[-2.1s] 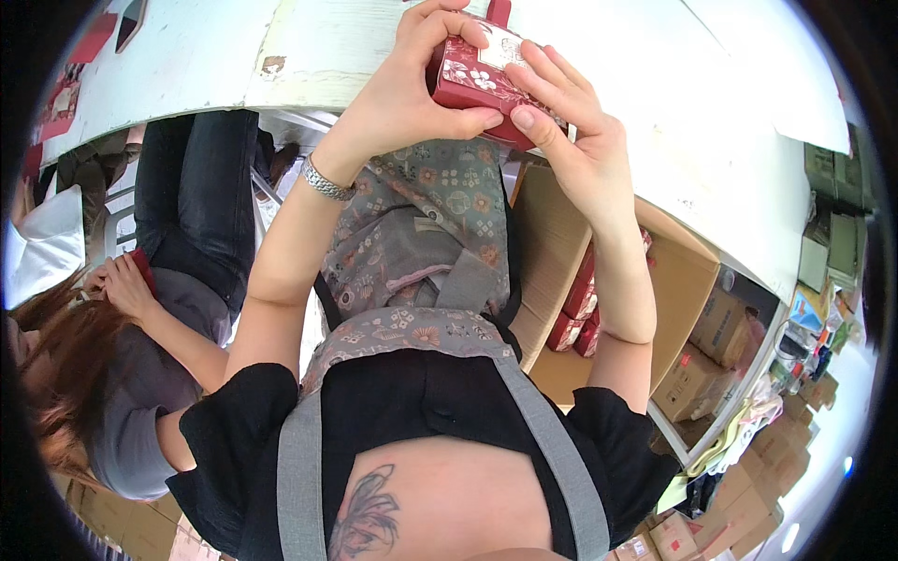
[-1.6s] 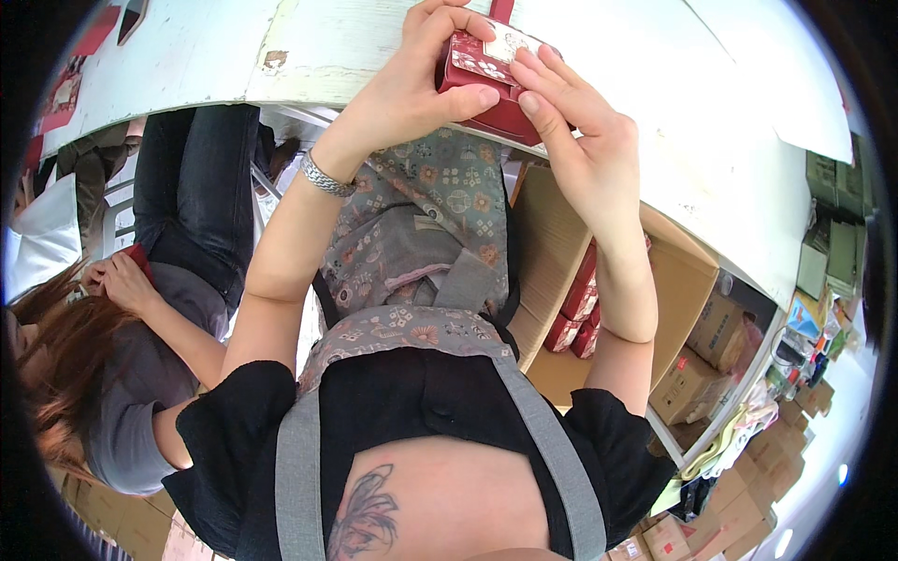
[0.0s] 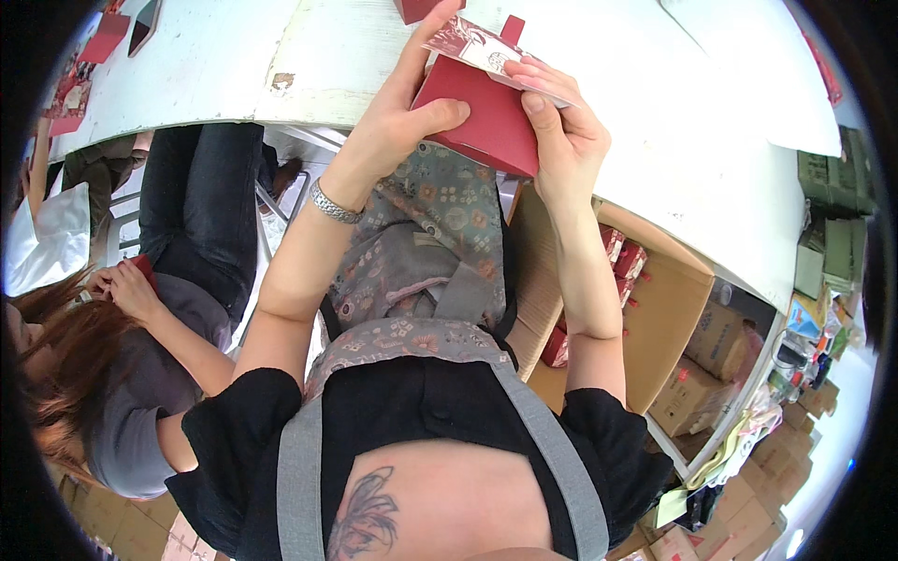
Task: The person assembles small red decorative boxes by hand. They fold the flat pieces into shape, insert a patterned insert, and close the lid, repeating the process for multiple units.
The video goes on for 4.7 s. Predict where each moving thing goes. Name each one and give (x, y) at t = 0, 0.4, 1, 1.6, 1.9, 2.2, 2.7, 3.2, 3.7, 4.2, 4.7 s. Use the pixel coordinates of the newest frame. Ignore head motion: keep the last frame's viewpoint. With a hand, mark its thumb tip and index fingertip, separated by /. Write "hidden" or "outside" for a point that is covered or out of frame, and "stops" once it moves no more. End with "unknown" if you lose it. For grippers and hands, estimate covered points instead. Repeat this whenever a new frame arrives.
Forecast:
red floral gift box: (488, 101) (488, 106) (500, 97) (513, 60) (507, 71) (505, 73) (521, 73) (503, 89) (496, 91) stops
left hand: (471, 110)/(453, 10) (461, 120)/(468, 27) (502, 99)/outside (474, 7)/(495, 1) (478, 10)/(498, 13) (486, 17)/(500, 20) (490, 133)/(517, 34) (492, 146)/(507, 77) (486, 156)/(494, 69) (491, 153)/(497, 68) (489, 146)/(498, 63)
right hand: (517, 94)/(511, 78) (514, 122)/(510, 103) (540, 73)/(565, 52) (560, 29)/(551, 9) (562, 35)/(549, 29) (524, 61)/(539, 42) (554, 55)/(548, 50) (496, 187)/(499, 126) (512, 127)/(507, 96) (521, 123)/(513, 90) (512, 131)/(508, 95)

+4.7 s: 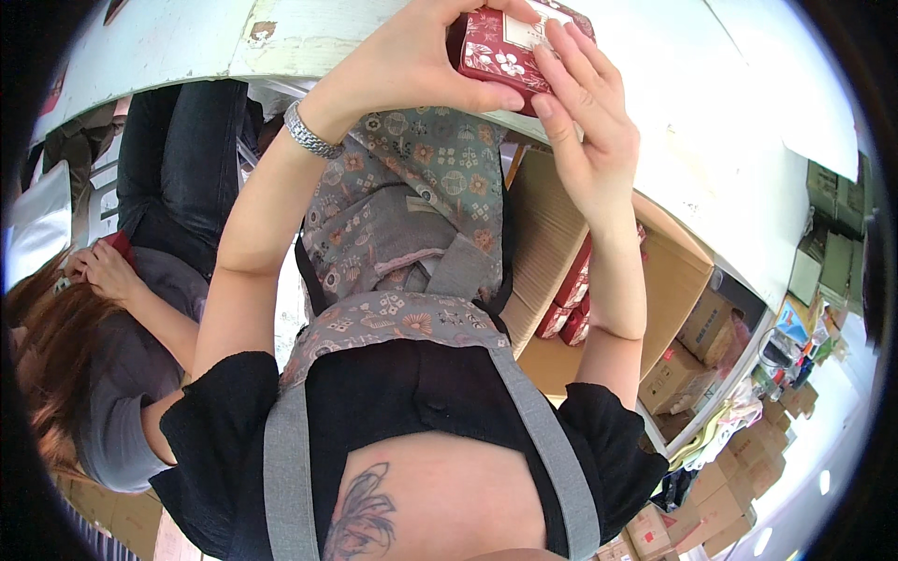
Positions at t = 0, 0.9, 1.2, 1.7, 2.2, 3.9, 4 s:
red floral gift box: (516, 50) (524, 43) (530, 45) (557, 75) (618, 250) hidden hidden
left hand: (504, 109)/(524, 16) (499, 115)/(526, 54) (498, 119)/(521, 57) (529, 138)/outside (513, 308)/(643, 157) outside outside
right hand: (534, 94)/(533, 54) (521, 111)/(525, 102) (513, 117)/(532, 109) (528, 111)/(611, 45) (606, 265)/(642, 251) (646, 236)/(654, 232) (658, 228)/(672, 222)

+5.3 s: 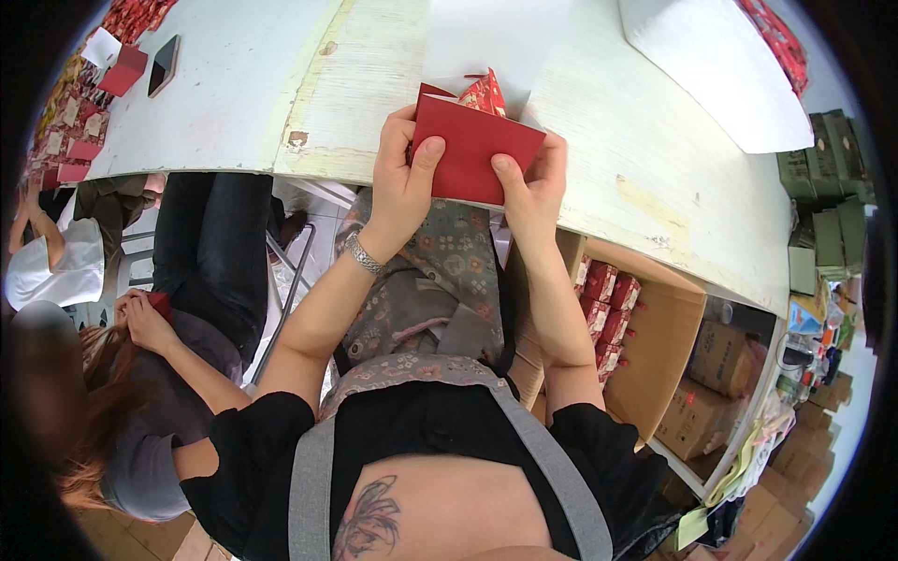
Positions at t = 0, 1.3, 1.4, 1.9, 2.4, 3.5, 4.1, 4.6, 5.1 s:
red floral gift box: (474, 146) (473, 150) (471, 149) (439, 115) (439, 111) (479, 139) (511, 138) (504, 138) (482, 144)
left hand: (440, 143)/(433, 140) (438, 115)/(443, 107) (434, 111)/(439, 105) (364, 90)/(395, 78) (346, 87)/(383, 69) (454, 101)/(455, 100) (503, 156)/(481, 131) (488, 165)/(468, 149) (475, 123)/(458, 102)
right hand: (492, 154)/(529, 127) (488, 152)/(492, 128) (488, 146)/(491, 120) (441, 157)/(475, 134) (426, 164)/(471, 121) (514, 124)/(508, 129) (573, 135)/(546, 106) (570, 135)/(546, 111) (522, 134)/(521, 124)

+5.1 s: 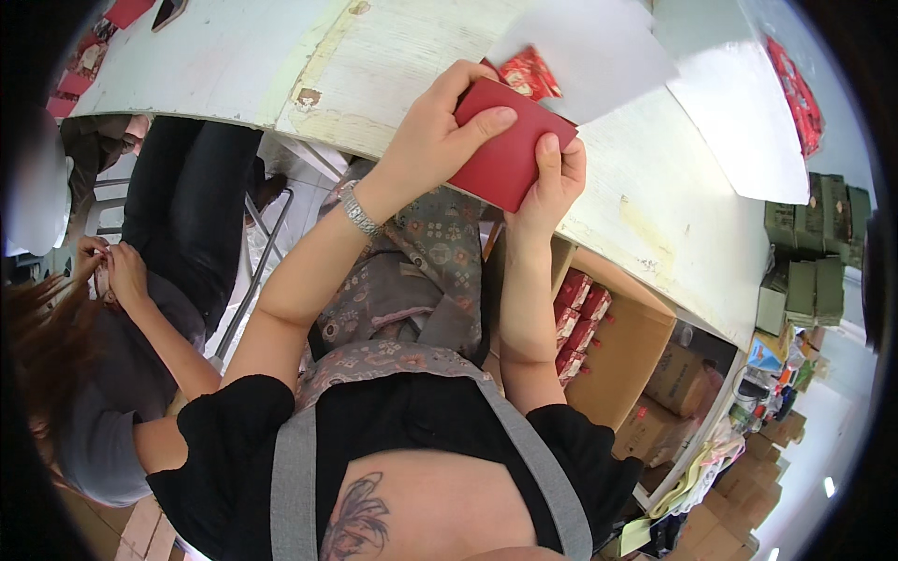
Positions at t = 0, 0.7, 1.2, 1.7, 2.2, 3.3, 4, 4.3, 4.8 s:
red floral gift box: (511, 140) (519, 141) (516, 139) (505, 120) (508, 118) (500, 116) (501, 126) (500, 127) (490, 120)
left hand: (507, 118)/(492, 92) (513, 138)/(492, 97) (513, 131)/(492, 91) (490, 68)/(489, 71) (502, 65)/(497, 47) (474, 162)/(501, 92) (478, 182)/(503, 95) (479, 175)/(499, 117) (482, 162)/(488, 117)
right hand: (547, 139)/(546, 128) (561, 97)/(561, 92) (543, 129)/(553, 132) (539, 112)/(545, 106) (551, 92)/(560, 81) (536, 96)/(533, 89) (479, 183)/(526, 121) (483, 178)/(512, 130) (492, 157)/(497, 124)

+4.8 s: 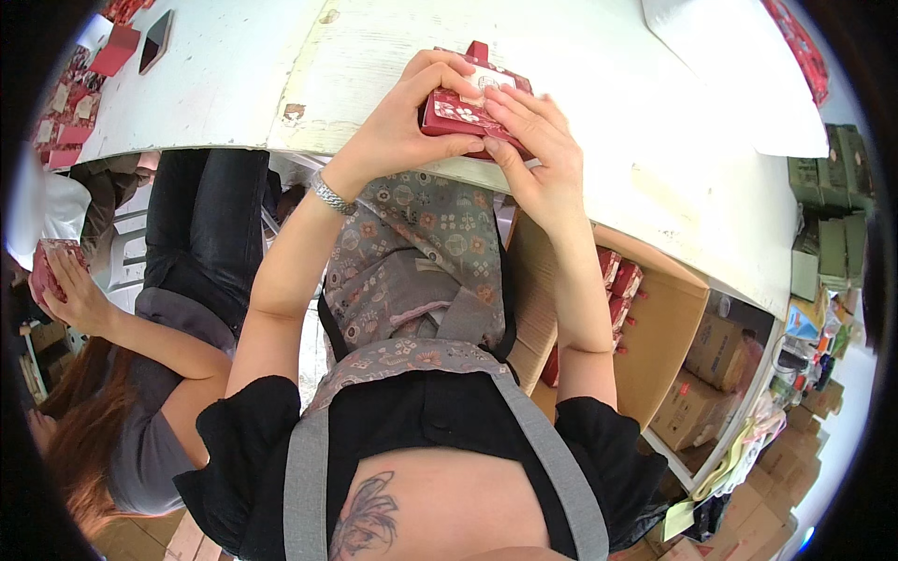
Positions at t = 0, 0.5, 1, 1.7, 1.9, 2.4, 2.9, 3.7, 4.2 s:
red floral gift box: (477, 104) (485, 103) (495, 108) (556, 113) (547, 106) (525, 100) (454, 94) (442, 128) (439, 133)
left hand: (476, 148)/(475, 101) (491, 144)/(484, 81) (482, 160)/(492, 100) (513, 239)/(504, 55) (531, 151)/(489, 40) (485, 107)/(463, 39) (347, 67)/(401, 45) (384, 110)/(414, 57) (403, 109)/(431, 72)
right hand: (487, 141)/(485, 106) (505, 106)/(503, 98) (481, 150)/(487, 140) (594, 140)/(576, 77) (568, 137)/(583, 59) (531, 137)/(578, 58) (459, 133)/(534, 51) (503, 118)/(476, 81) (487, 137)/(471, 88)

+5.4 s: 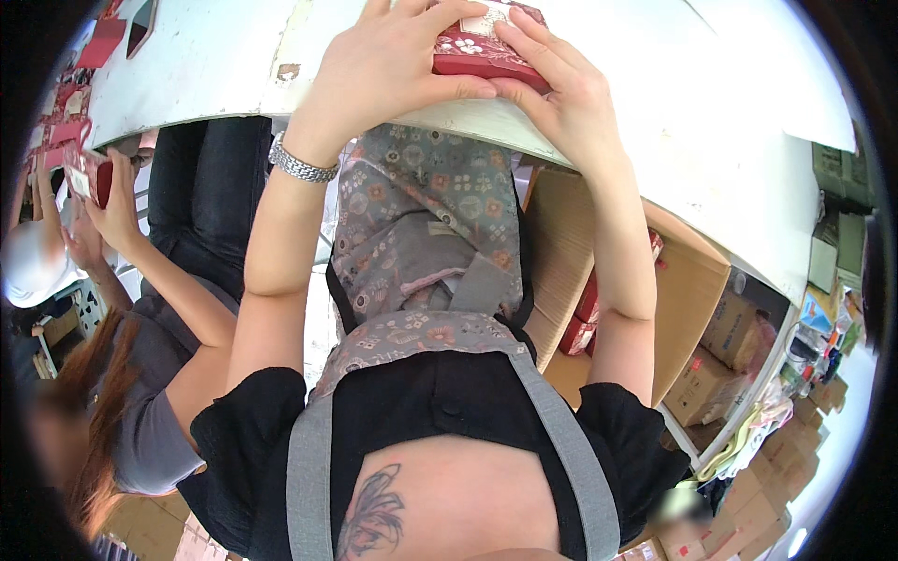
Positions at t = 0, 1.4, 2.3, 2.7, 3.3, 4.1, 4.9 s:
red floral gift box: (488, 42) (478, 60) (494, 73) (492, 67) stops
left hand: (473, 86)/(479, 3) (477, 88)/(477, 36) (494, 88)/(490, 22) (496, 90)/outside (490, 98)/(481, 53) (492, 102)/(486, 76) (477, 105)/(493, 87)
right hand: (500, 86)/(501, 21) (507, 71)/(495, 52) (522, 66)/(513, 46) (514, 65)/(514, 46) (514, 68)/(512, 47) (517, 93)/(512, 42) (512, 113)/(508, 59)

